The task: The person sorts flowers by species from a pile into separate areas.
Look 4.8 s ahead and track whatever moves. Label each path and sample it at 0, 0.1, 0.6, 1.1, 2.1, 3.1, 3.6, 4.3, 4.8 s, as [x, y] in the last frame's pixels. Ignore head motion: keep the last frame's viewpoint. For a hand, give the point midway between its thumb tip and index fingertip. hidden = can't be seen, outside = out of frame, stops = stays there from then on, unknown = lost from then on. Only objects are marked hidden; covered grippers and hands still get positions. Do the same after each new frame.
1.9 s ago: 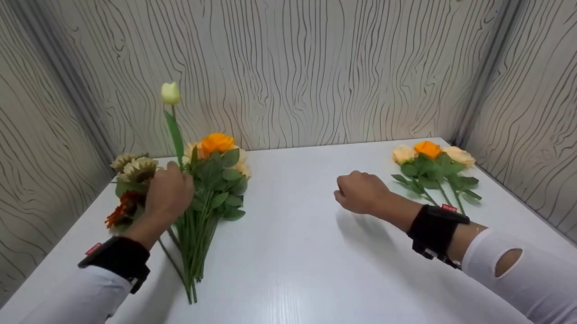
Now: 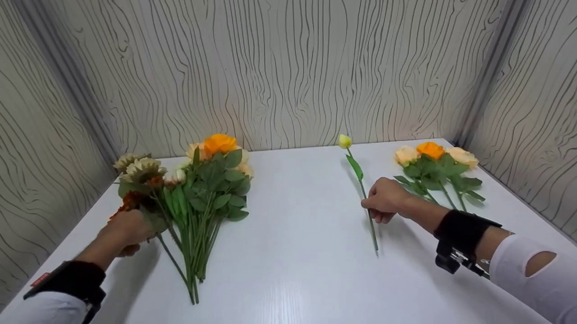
yellow tulip: [362, 184] [364, 187] [368, 196] stops
orange sunflower: [148, 224] [148, 224] [150, 223] [141, 228] [220, 175] [280, 180] [295, 178] [291, 198] [283, 195]
cream sunflower: [156, 197] [156, 197] [156, 197] [156, 197] [156, 197] [156, 197] [145, 196] [134, 195] [201, 175]
left hand: [159, 241] [162, 244] [164, 244] [162, 243] [234, 197] [288, 203] unknown
right hand: [373, 216] [377, 216] [382, 223] [382, 224] [328, 227] [290, 251] [305, 227] [308, 239] [287, 234]

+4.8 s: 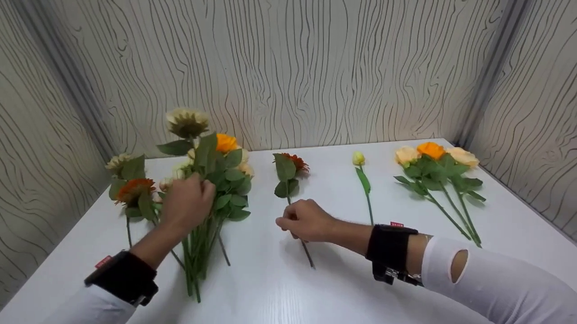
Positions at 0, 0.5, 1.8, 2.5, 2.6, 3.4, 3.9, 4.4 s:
cream sunflower: [200, 176] [274, 185] [307, 196] [302, 187] stops
orange sunflower: [151, 218] [151, 218] [145, 213] [210, 186] [216, 188] [290, 176] [300, 178] [295, 182]
left hand: [213, 196] [283, 208] [162, 232] [220, 206] [226, 206] [231, 190] [147, 216] unknown
right hand: [287, 234] [286, 247] [314, 252] [295, 245] [291, 247] [296, 239] [307, 235] [308, 241]

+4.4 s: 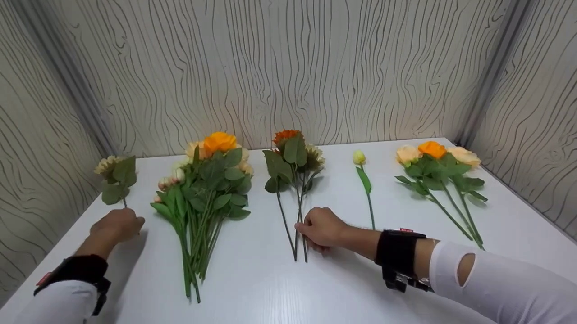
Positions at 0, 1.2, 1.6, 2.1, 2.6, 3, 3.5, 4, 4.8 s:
bunch of mixed flowers: [205, 196] [205, 196] [205, 196] [205, 196] [203, 197] [200, 195] [169, 191] stops
cream sunflower: hidden [270, 143] [301, 162] [313, 166] [297, 178] stops
white tulip: hidden hidden hidden hidden [183, 208] [183, 207] [149, 203] [140, 209] [177, 180]
right hand: [309, 241] [295, 205] [300, 202] [314, 197] [307, 213] [313, 211] [358, 204] [394, 231] [347, 207]

